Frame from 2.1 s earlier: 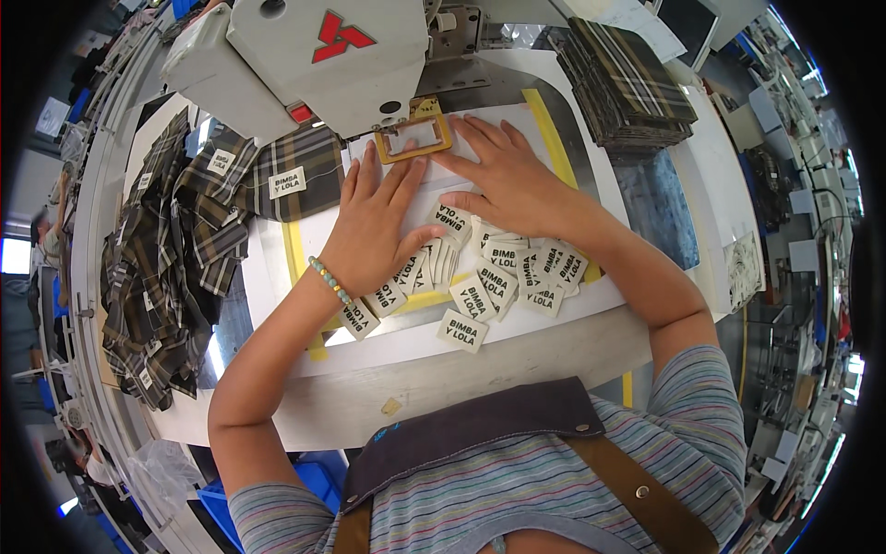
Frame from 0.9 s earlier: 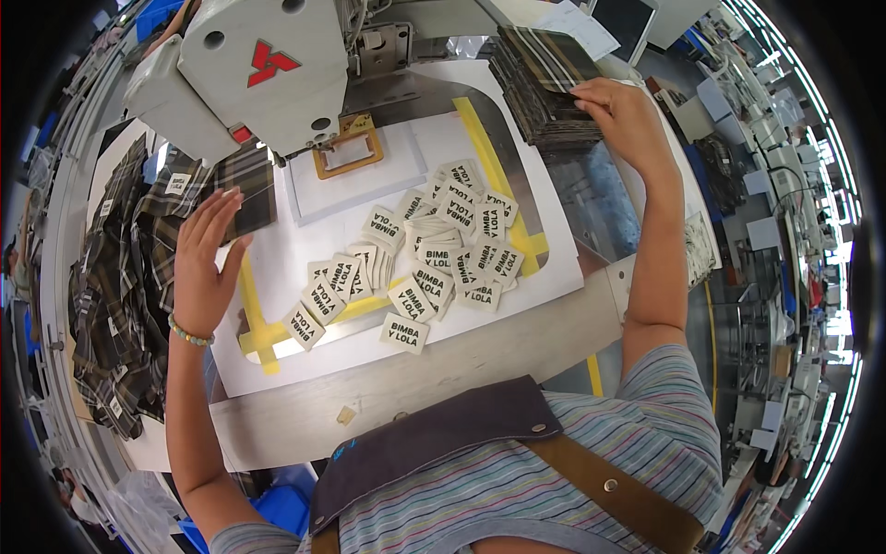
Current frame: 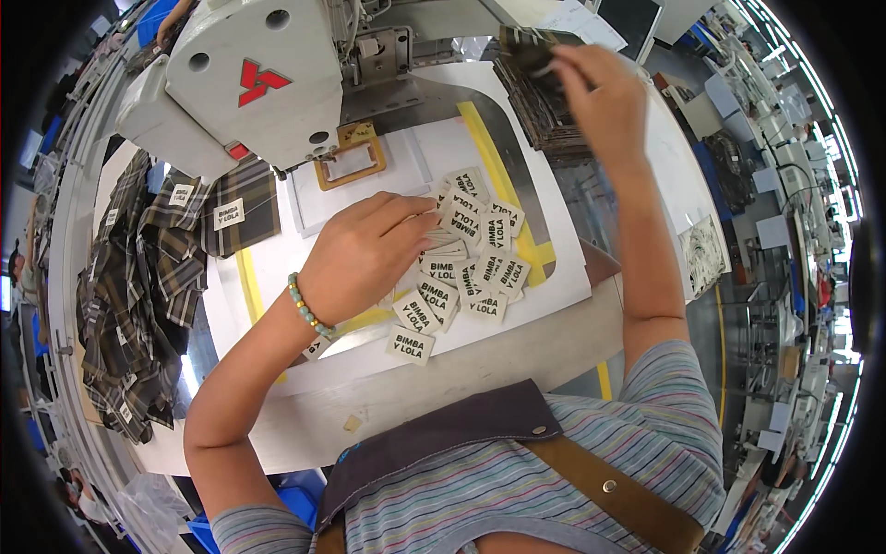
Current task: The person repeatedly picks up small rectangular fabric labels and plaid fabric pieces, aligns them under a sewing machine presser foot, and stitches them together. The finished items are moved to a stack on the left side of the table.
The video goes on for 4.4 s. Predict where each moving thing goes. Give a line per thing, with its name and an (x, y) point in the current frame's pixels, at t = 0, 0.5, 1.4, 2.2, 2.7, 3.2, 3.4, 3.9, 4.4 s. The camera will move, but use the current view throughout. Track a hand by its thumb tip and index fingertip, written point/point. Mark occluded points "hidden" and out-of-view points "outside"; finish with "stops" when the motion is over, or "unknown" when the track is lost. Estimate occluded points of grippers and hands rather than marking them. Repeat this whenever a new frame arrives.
plaid fabric piece: (533, 50) (569, 15) (444, 121) (372, 159) (352, 169) (350, 170) (348, 171) stops
pile of white BIMBA Y LOLA labels: (450, 263) (450, 263) (450, 263) (450, 263) (450, 263) (450, 263) (450, 263) (450, 263) (425, 273)
left hand: (420, 243)/(432, 221) (405, 254)/(416, 229) (425, 168)/(441, 139) (328, 227)/(336, 209) (308, 251)/(320, 210) (309, 258)/(317, 222) (301, 254)/(306, 224) (309, 254)/(313, 224) (300, 253)/(310, 222)
right hand: (568, 62)/(563, 48) (610, 47)/(601, 36) (470, 174)/(467, 159) (436, 176)/(430, 168) (432, 203)/(413, 167) (437, 210)/(415, 177) (439, 206)/(415, 175) (445, 198)/(422, 178) (405, 211)/(389, 195)

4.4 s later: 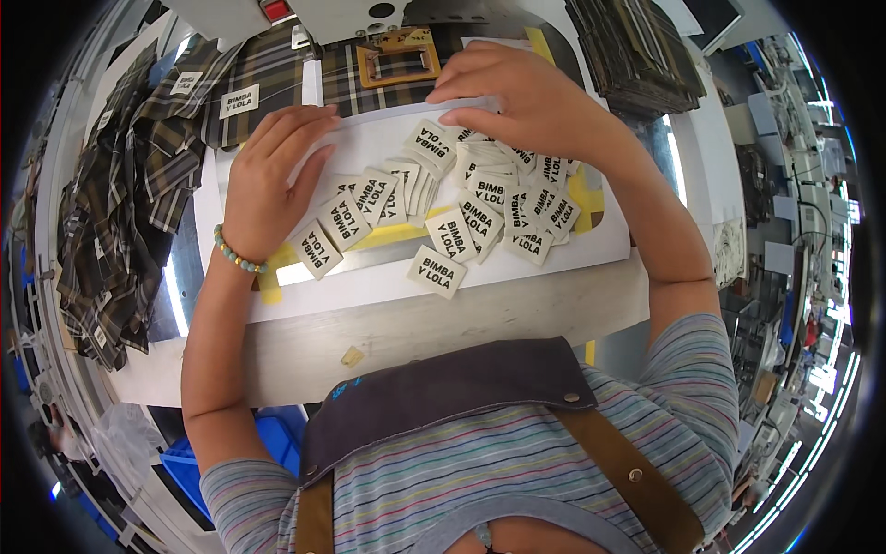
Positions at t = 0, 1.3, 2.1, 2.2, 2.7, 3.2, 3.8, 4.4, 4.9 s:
white BIMBA Y LOLA label: hidden (551, 98) (402, 64) (403, 65) (399, 64) (390, 64) (400, 65) (393, 66) (392, 68)
pile of white BIMBA Y LOLA labels: (464, 194) (476, 180) stops
left hand: (317, 152)/(336, 117) (336, 157)/(344, 121) (364, 116)/(375, 87) (368, 119)/(382, 84) (376, 124)/(390, 74) (367, 113)/(369, 73) (351, 113)/(355, 80) (345, 116)/(352, 82) (345, 118)/(350, 86)
right hand: (453, 121)/(436, 100) (570, 89)/(558, 82) (415, 51)/(419, 53) (415, 52)/(419, 52) (426, 50)/(419, 46) (435, 75)/(402, 68) (433, 79)/(393, 76) (429, 82)/(391, 77) (424, 82)/(393, 81)

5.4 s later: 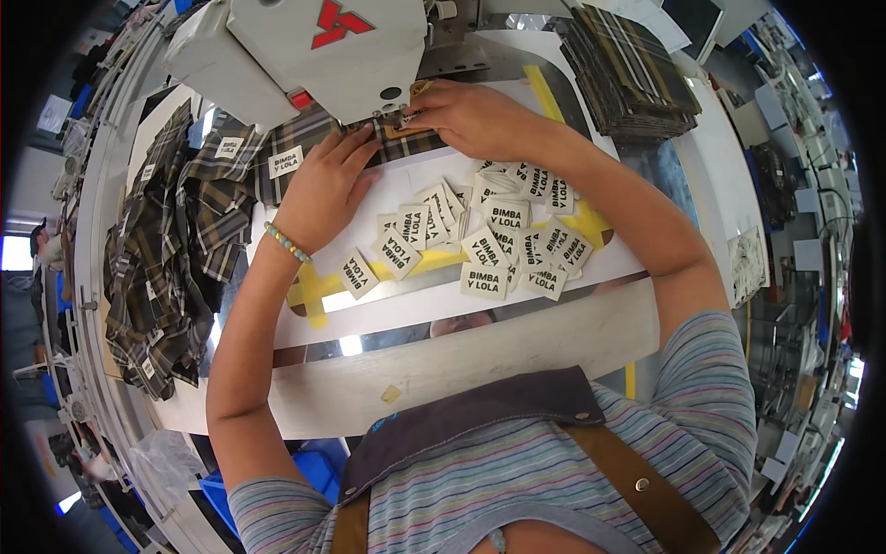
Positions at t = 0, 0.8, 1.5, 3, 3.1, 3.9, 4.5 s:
plaid fabric piece: (401, 132) (386, 148) stops
white BIMBA Y LOLA label: (407, 119) (384, 139) stops
pile of white BIMBA Y LOLA labels: (487, 227) (487, 227) (469, 229) (473, 218) (475, 216) (484, 228) (470, 229)
left hand: (370, 176)/(374, 143) (466, 323)/(465, 207) (475, 299)/(461, 199) (310, 304)/(311, 284) (309, 307)/(311, 284) (488, 337)/(484, 228) (496, 268)/(490, 184)
right hand: (438, 126)/(410, 124) (521, 326)/(491, 244) (524, 255)/(503, 155) (521, 209)/(504, 147) (518, 211)/(501, 149) (513, 217)/(503, 155) (504, 236)/(490, 176)

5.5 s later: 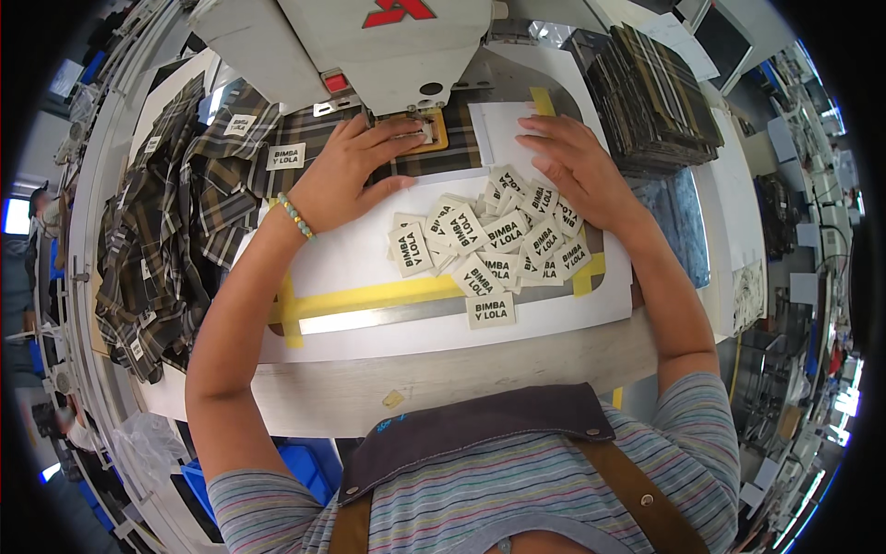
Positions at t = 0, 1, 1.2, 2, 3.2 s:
plaid fabric piece with label: (295, 150) (295, 150) (295, 150) (295, 150) (241, 120)
plaid fabric piece: (411, 141) (409, 127) (404, 131) (439, 137) (348, 130)
white BIMBA Y LOLA label: (413, 133) (407, 120) (407, 122) (407, 122) (345, 145)
left hand: (404, 182)/(420, 140) (391, 156)/(402, 128) (348, 160)/(359, 132) (420, 267)/(424, 205) (300, 170)/(289, 172)
right hand: (537, 165)/(524, 141) (548, 148)/(536, 135) (522, 142)/(509, 122) (513, 158)/(508, 132) (493, 179)/(490, 161)

